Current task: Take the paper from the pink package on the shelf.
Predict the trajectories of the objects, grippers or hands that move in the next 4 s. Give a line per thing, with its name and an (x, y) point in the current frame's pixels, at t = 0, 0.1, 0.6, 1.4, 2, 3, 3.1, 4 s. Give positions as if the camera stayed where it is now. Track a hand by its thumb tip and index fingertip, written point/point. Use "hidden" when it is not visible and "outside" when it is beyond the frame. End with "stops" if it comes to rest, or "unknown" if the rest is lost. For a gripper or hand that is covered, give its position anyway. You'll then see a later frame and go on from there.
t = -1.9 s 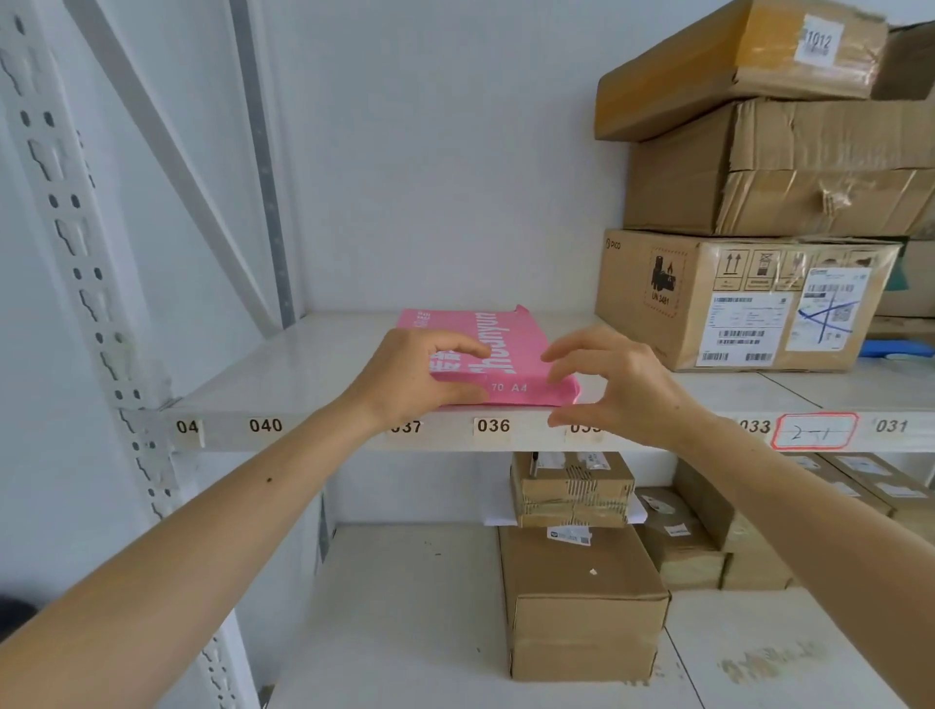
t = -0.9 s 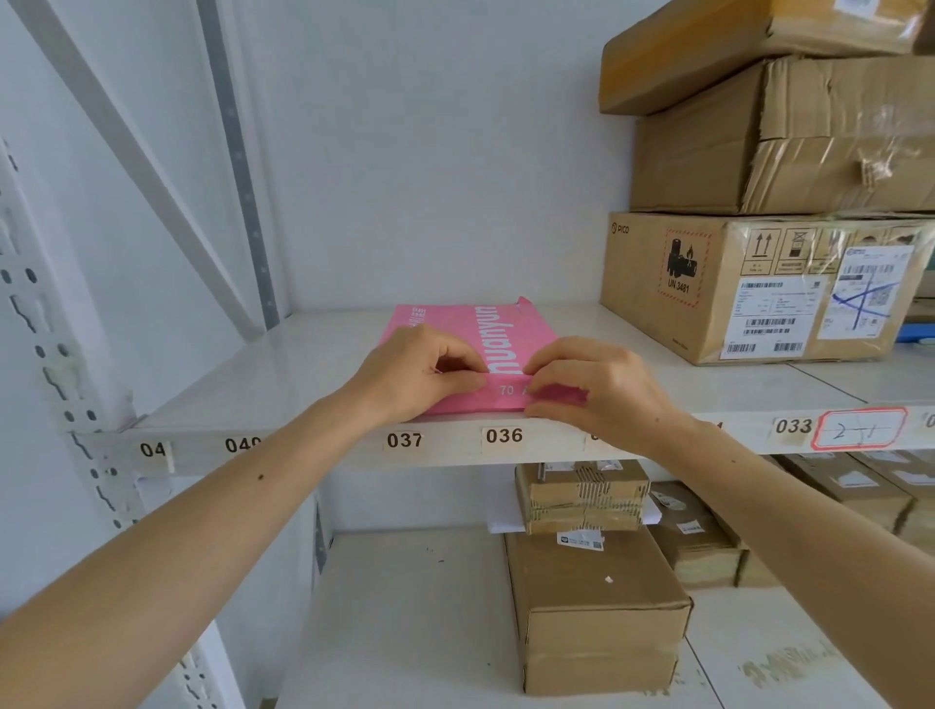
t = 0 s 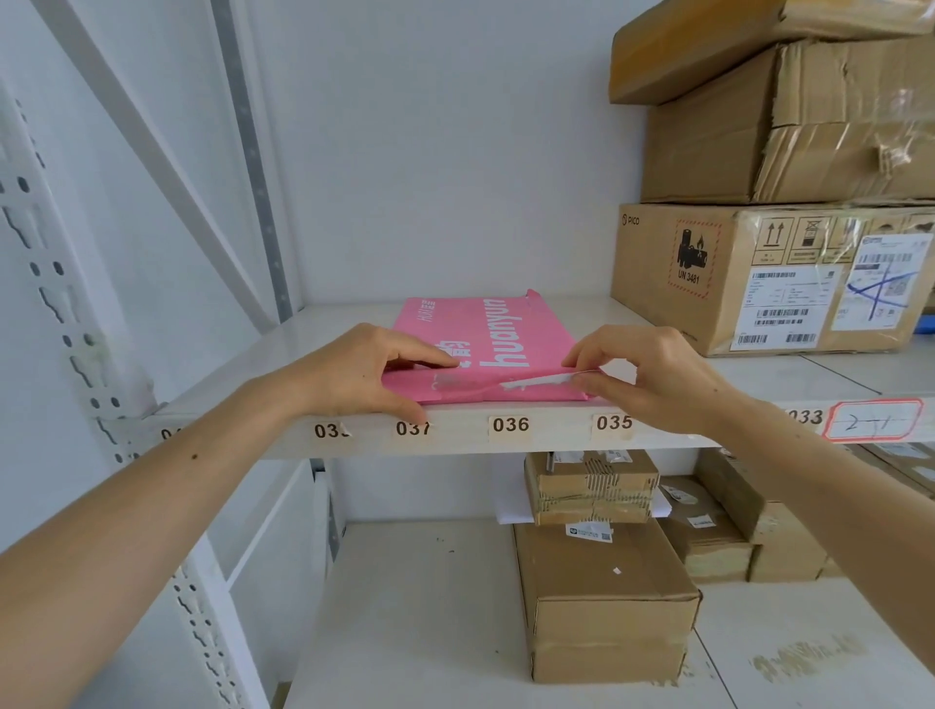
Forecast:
left hand: (431, 423)/(461, 360) (434, 421)/(458, 359) (483, 380)/(497, 357) (470, 388)/(485, 359) (455, 377)/(469, 365) (457, 357)/(463, 341) (456, 356)/(464, 340) (469, 388)/(482, 330)
right hand: (578, 379)/(579, 375) (577, 377)/(579, 375) (558, 370)/(568, 367) (528, 370)/(529, 366) (535, 358)/(541, 354) (540, 351)/(525, 344) (536, 361)/(517, 358) (508, 404)/(502, 402)

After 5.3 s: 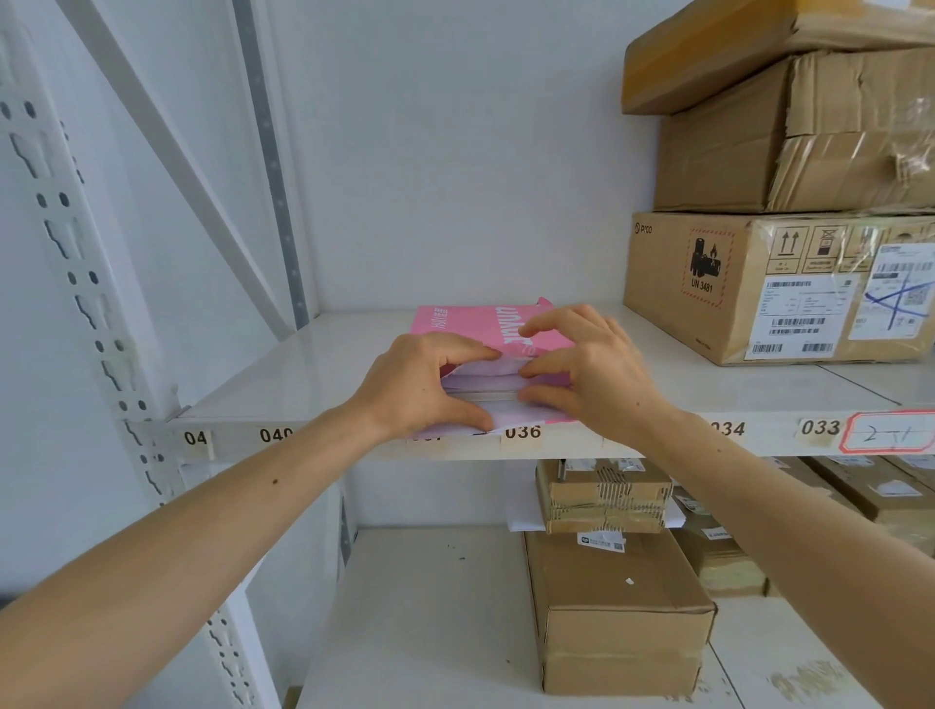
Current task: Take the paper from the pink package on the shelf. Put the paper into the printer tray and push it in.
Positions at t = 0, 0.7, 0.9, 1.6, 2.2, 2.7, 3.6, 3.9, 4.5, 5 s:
white paper sheets: (489, 380) (489, 380) (486, 376) (501, 396) (511, 432) (495, 479) (517, 527) (538, 579) outside outside
left hand: (500, 421)/(501, 351) (498, 420)/(501, 352) (499, 421)/(501, 351) (472, 411)/(486, 387) (467, 444)/(477, 435) (450, 541)/(473, 526) (442, 527)/(450, 529) (464, 600)/(467, 590) outside outside
right hand: (523, 388)/(525, 377) (521, 377)/(521, 377) (526, 369)/(529, 380) (540, 378)/(548, 381) (551, 424)/(558, 430) (580, 426)/(627, 434) (608, 523)/(619, 550) (635, 569)/(645, 579) outside outside

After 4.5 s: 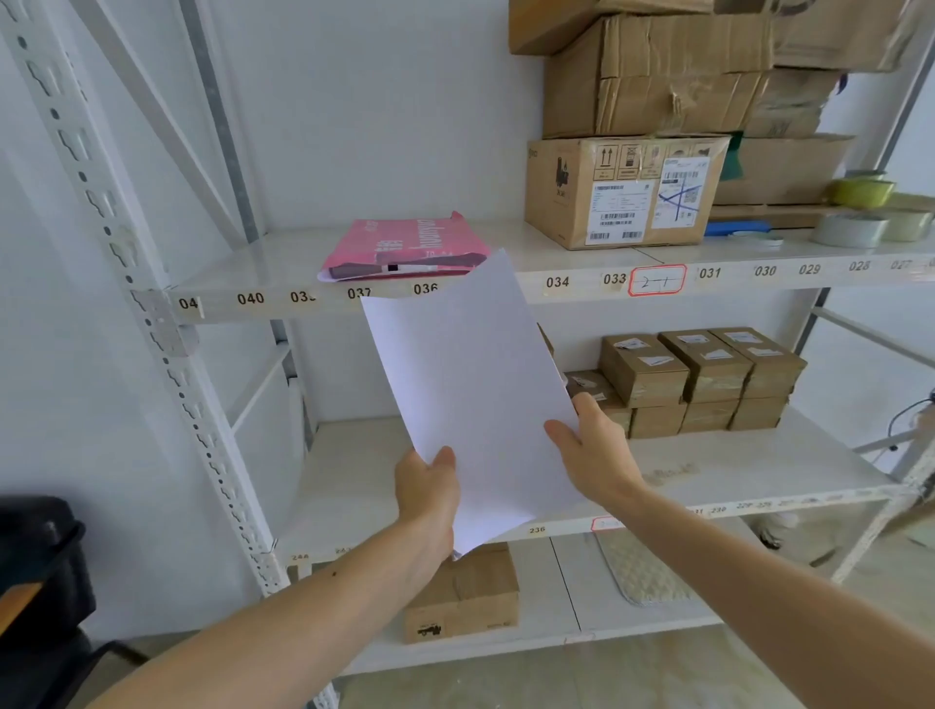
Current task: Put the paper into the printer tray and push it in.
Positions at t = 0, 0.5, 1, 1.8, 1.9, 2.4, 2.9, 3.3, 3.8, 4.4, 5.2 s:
white paper sheets: (470, 398) (655, 379) (836, 347) outside outside outside outside outside outside outside outside
left hand: (443, 452)/(454, 447) (608, 428)/(607, 417) (765, 388)/(768, 377) outside outside outside outside outside outside outside outside
right hand: (554, 417)/(567, 427) (743, 429)/(753, 442) (912, 414)/(926, 429) outside outside outside outside outside outside outside outside

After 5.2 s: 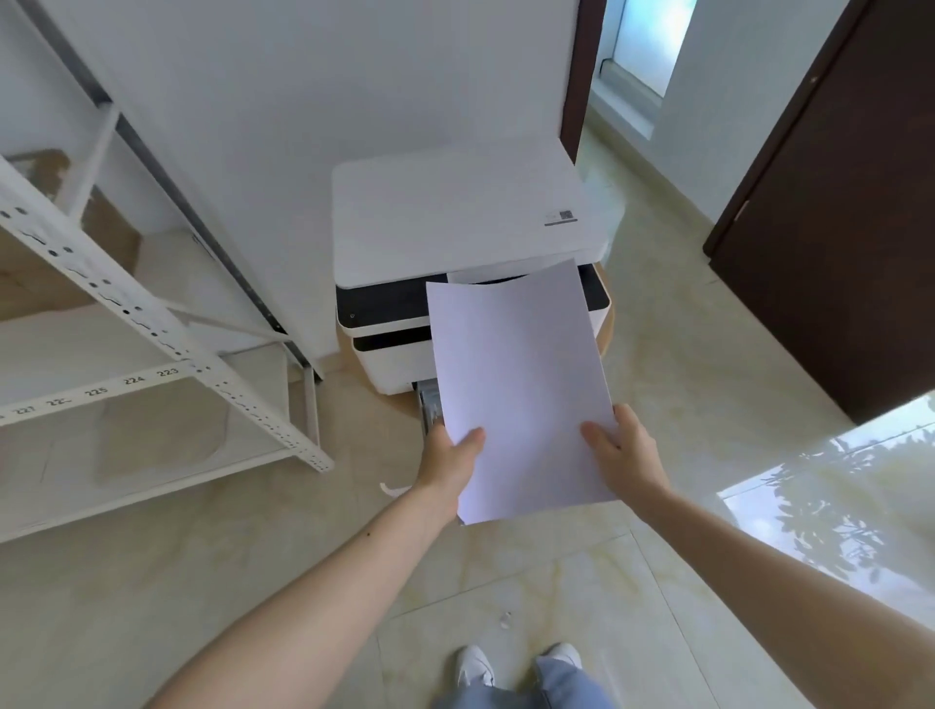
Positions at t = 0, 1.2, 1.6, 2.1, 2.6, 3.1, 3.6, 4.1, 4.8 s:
white paper sheets: (520, 392) (527, 418) (526, 390) (512, 367) stops
left hand: (483, 434)/(480, 421) (483, 463)/(481, 467) (464, 466)/(461, 464) (456, 421)/(454, 421) (450, 445)/(448, 434) (488, 437)/(479, 435) (511, 468)/(512, 442) (509, 467)/(508, 445) (520, 471)/(510, 448)
right hand: (592, 426)/(602, 436) (566, 451)/(570, 452) (556, 417)/(558, 417) (562, 422)/(564, 423) (557, 427)/(562, 432) (565, 431)/(572, 423) (571, 434)/(569, 431) (572, 435)/(570, 436) (574, 433)/(578, 431)

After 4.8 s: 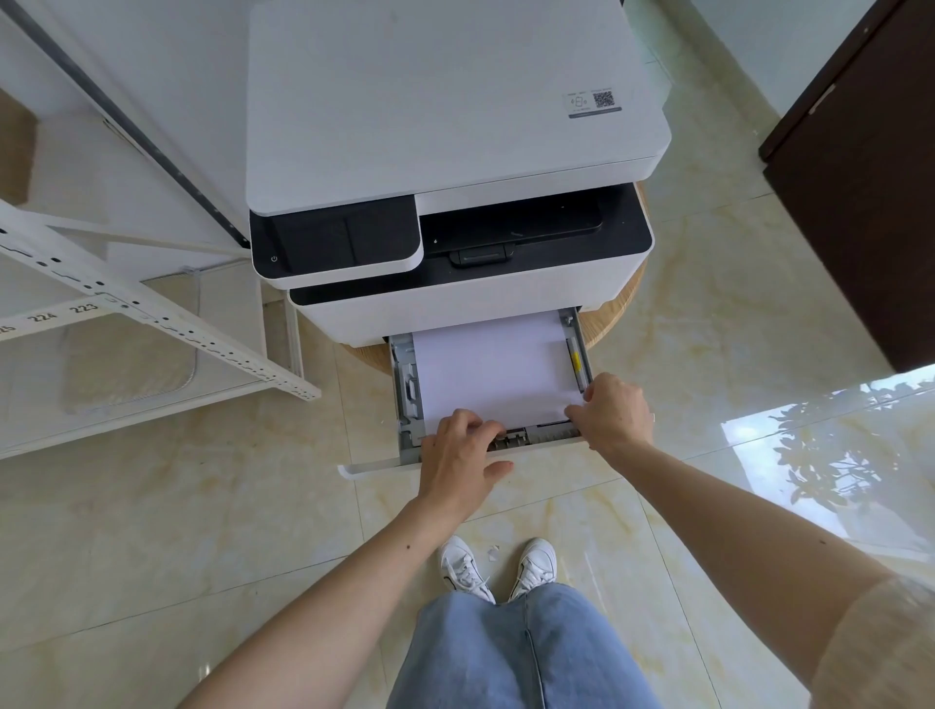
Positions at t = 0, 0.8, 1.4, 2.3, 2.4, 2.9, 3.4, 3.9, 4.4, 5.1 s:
white paper sheets: (497, 370) (476, 370) stops
printer paper tray: (494, 389) (494, 389) (494, 389) (494, 387) (494, 387) (495, 386) (491, 372) (487, 352) (487, 346) (484, 337)
left hand: (511, 458)/(500, 427) (420, 395)/(415, 394) (418, 394)/(418, 390) (447, 452)/(411, 391) (447, 476)/(405, 402) (427, 469)/(407, 407) (420, 437)/(405, 382) (415, 396)/(378, 368) (412, 373)/(325, 331) (400, 361)/(338, 323)
right hand: (583, 412)/(588, 410) (574, 373)/(575, 376) (571, 375)/(570, 380) (552, 412)/(579, 373) (550, 429)/(578, 377) (575, 449)/(585, 381) (565, 418)/(575, 357) (556, 374)/(587, 328) (551, 358)/(616, 283) (557, 341)/(611, 275)

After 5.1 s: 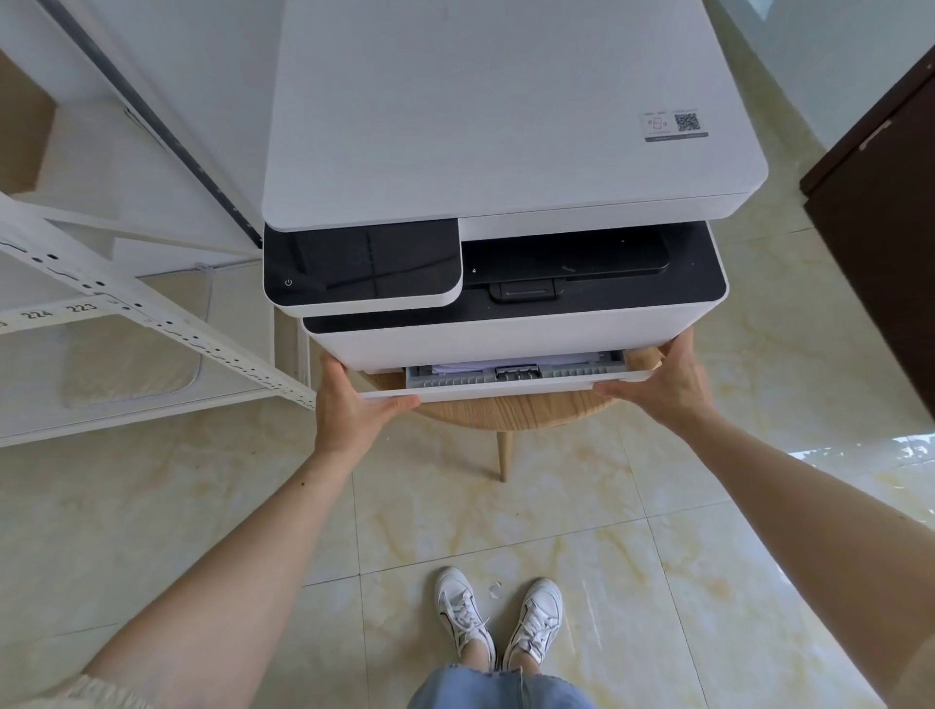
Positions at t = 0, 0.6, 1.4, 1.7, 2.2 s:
left hand: (419, 395)/(353, 347) (409, 371)/(344, 349) (400, 369)/(350, 361) (395, 374)/(355, 372) (396, 466)/(335, 416)
right hand: (596, 385)/(662, 315) (592, 357)/(665, 311) (602, 357)/(665, 313) (609, 356)/(660, 319) (656, 406)/(702, 368)

